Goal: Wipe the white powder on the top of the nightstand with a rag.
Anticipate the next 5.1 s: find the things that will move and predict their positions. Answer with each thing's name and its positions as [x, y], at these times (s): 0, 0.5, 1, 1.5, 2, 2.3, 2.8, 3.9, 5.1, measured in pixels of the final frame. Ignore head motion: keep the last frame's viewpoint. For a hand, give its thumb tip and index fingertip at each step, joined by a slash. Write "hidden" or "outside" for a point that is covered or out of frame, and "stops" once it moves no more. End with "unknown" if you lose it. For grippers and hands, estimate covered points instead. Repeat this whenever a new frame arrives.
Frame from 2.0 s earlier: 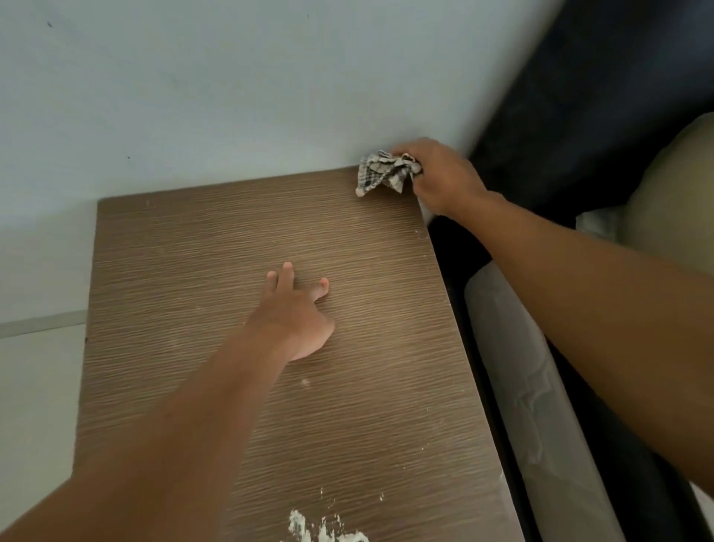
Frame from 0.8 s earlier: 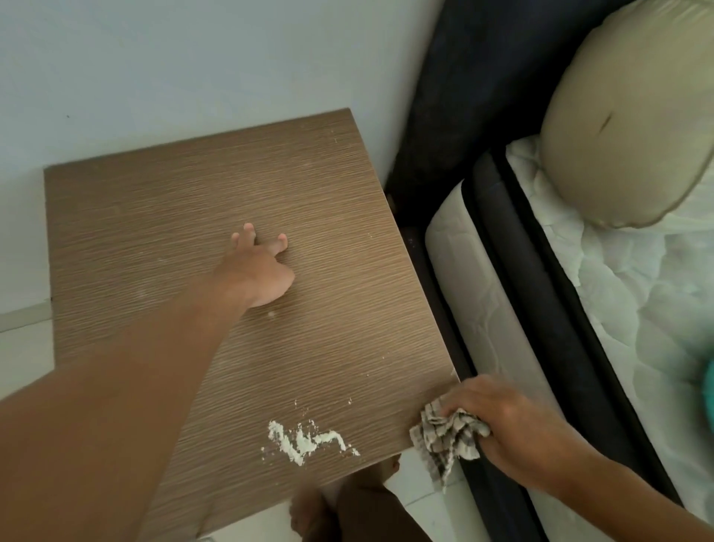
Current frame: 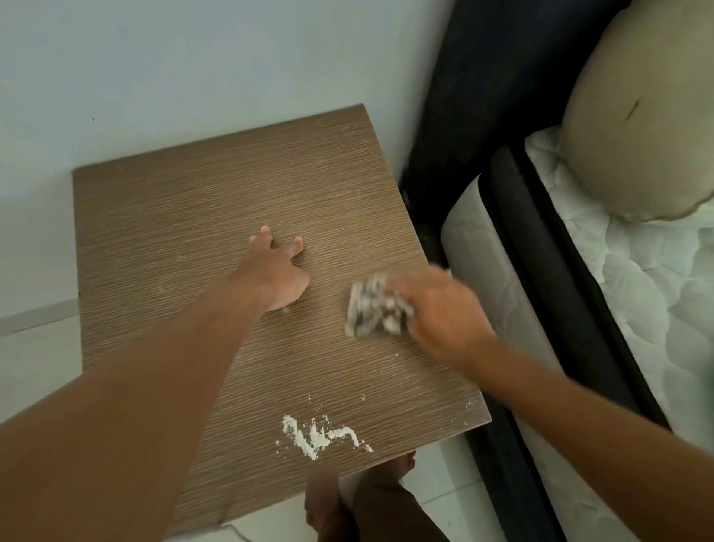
checkered rag: [377, 306] [437, 350] [454, 457] [360, 149] [331, 305] [309, 475] [343, 359] outside [234, 372]
left hand: [291, 275]/[298, 233] [299, 299]/[304, 257] [296, 308]/[305, 264] [289, 288]/[309, 254] [270, 290]/[296, 253] [276, 314]/[297, 275] [255, 353]/[285, 303] [222, 391]/[254, 334] [89, 435]/[107, 411]
right hand: [398, 309]/[384, 294] [479, 371]/[455, 335] [490, 460]/[475, 452] [393, 165]/[377, 158] [365, 313]/[343, 291] [351, 492]/[316, 457] [374, 391]/[362, 342] outside [283, 394]/[250, 353]

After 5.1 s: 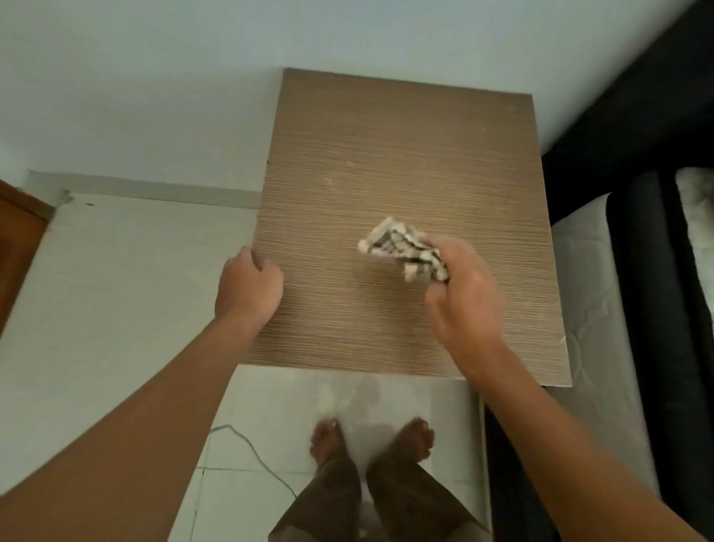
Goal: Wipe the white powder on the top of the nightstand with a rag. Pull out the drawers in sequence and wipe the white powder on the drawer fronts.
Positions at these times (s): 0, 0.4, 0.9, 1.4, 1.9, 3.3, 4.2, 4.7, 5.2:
checkered rag: [404, 248] [324, 283] [318, 351] [391, 233] [423, 269] [511, 408] [388, 391] [238, 388] [274, 420]
tall brown wooden drawer: hidden hidden hidden [384, 380] [384, 380] [388, 401] [379, 410] [389, 406] [386, 408]
left hand: [262, 261]/[267, 255] [252, 266]/[272, 261] [249, 277]/[263, 269] [274, 233]/[274, 245] [281, 217]/[256, 212] [256, 361]/[248, 361] [231, 376]/[246, 363] [239, 385]/[255, 362] [250, 377]/[252, 363]
right hand: [438, 277]/[421, 239] [356, 307]/[334, 272] [345, 359]/[318, 337] [387, 228]/[384, 218] [419, 269]/[413, 253] [517, 423]/[524, 410] [412, 407]/[409, 383] [269, 393]/[258, 378] [278, 422]/[264, 418]

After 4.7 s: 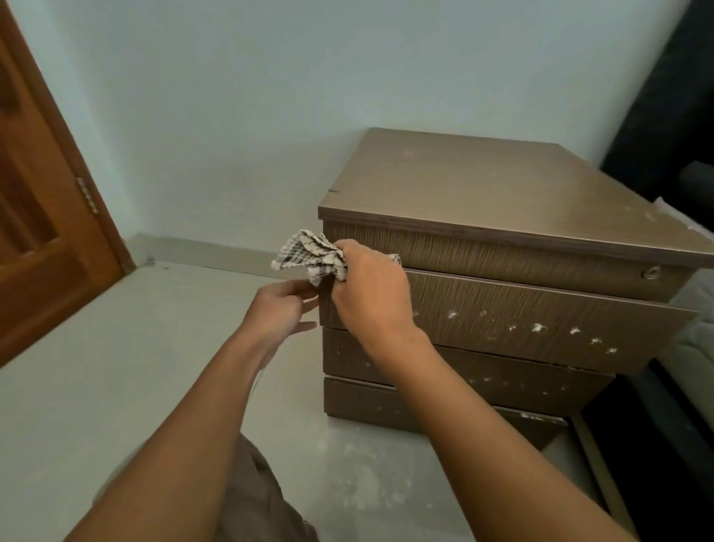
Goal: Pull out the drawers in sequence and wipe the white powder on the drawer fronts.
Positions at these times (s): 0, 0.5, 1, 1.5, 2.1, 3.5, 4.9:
checkered rag: [312, 256] [363, 241] [583, 318] outside [509, 311] [318, 339] [591, 380]
tall brown wooden drawer: [491, 324] [488, 318] [479, 311] stops
brown wooden drawer: [469, 377] [469, 377] [469, 377] [469, 377] [469, 377] [469, 377] [444, 377]
left hand: [298, 302]/[322, 281] [316, 283]/[320, 277] [324, 272]/[317, 271] [326, 274]/[323, 269] [322, 269]/[327, 272] [313, 255]/[326, 268] [336, 329]/[326, 335]
right hand: [345, 271]/[336, 251] [366, 246]/[354, 230] [563, 319]/[571, 310] [702, 381]/[709, 367] [484, 334]/[539, 316] [332, 361]/[328, 320] [608, 406]/[612, 370]

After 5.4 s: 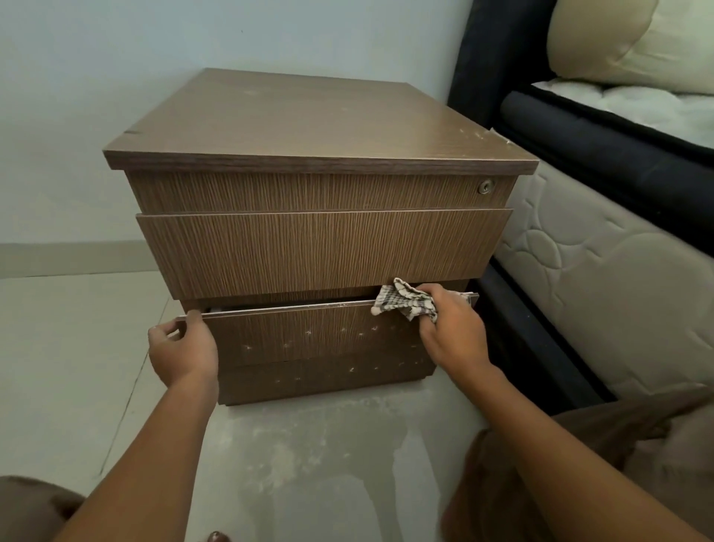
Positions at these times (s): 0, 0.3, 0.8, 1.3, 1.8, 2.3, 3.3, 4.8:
checkered rag: [405, 300] [328, 310] [157, 323] [196, 322] [163, 317] [322, 351] [479, 306] [169, 364]
left hand: [191, 311]/[187, 318] [171, 329]/[187, 320] [177, 355]/[187, 325] [171, 370]/[185, 331] [176, 370]/[189, 329] [184, 331]/[180, 324] [196, 332]/[193, 317] [159, 327]/[174, 334]
right hand: [421, 313]/[418, 289] [350, 321]/[344, 293] [186, 334]/[185, 307] [227, 337]/[219, 298] [205, 327]/[185, 290] [321, 354]/[319, 336] [460, 321]/[480, 307] [164, 390]/[181, 335]

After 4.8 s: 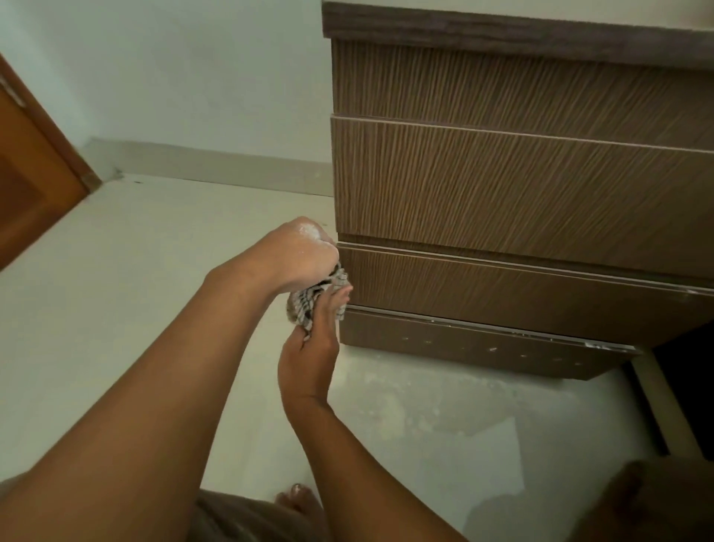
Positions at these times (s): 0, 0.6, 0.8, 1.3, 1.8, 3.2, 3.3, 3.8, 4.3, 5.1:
checkered rag: [316, 300] [383, 313] [324, 322] [411, 380] [579, 358] [555, 352] [533, 347] [388, 328] [307, 310] [431, 378]
brown wooden drawer: [477, 345] [477, 345] [477, 345] [477, 345] [470, 346] [465, 356] [465, 355] [477, 358] stops
left hand: [317, 260]/[327, 270] [317, 259]/[339, 260] [319, 258]/[336, 263] [337, 296]/[355, 284] [352, 309]/[349, 305] [342, 320]/[344, 321] [339, 328]/[344, 321] [340, 364]/[339, 323] [335, 354]/[337, 329] [352, 344]/[341, 319]
right hand: [305, 324]/[334, 272] [363, 312]/[373, 301] [317, 327]/[311, 315] [409, 374]/[403, 364] [563, 377]/[579, 356] [581, 378]/[571, 345] [559, 374]/[549, 340] [410, 346]/[404, 315] [339, 326]/[320, 295] [425, 373]/[423, 361]

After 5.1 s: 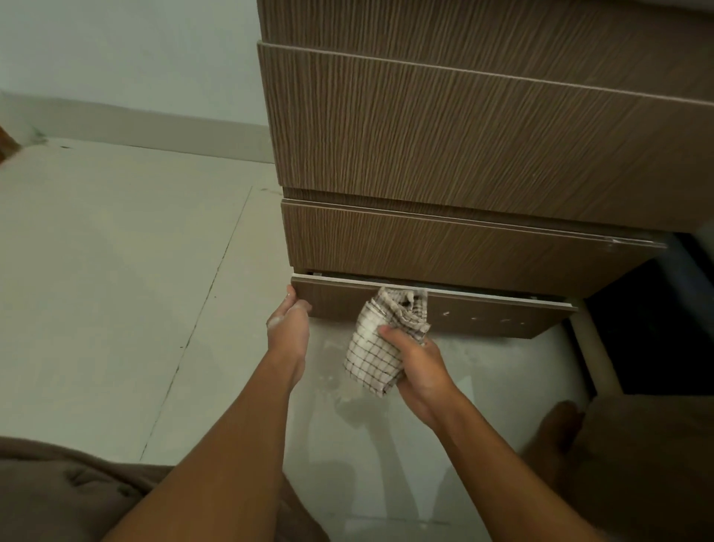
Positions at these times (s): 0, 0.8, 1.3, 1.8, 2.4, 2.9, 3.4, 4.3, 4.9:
checkered rag: [385, 338] [565, 329] [470, 314] [349, 305] [333, 337] [299, 315] [335, 310] outside outside
brown wooden drawer: [432, 314] [417, 306] [421, 307] [435, 308] stops
left hand: [307, 308]/[296, 285] [319, 305]/[302, 273] [299, 300]/[308, 280] [283, 284]/[301, 275] [284, 281]/[303, 276] [277, 287]/[302, 280] [311, 275]/[316, 289] outside outside
right hand: [378, 333]/[377, 322] [544, 337]/[552, 334] [442, 328]/[465, 312] [328, 316]/[343, 301] [327, 346]/[324, 334] [279, 322]/[278, 312] [336, 304]/[326, 292] outside outside

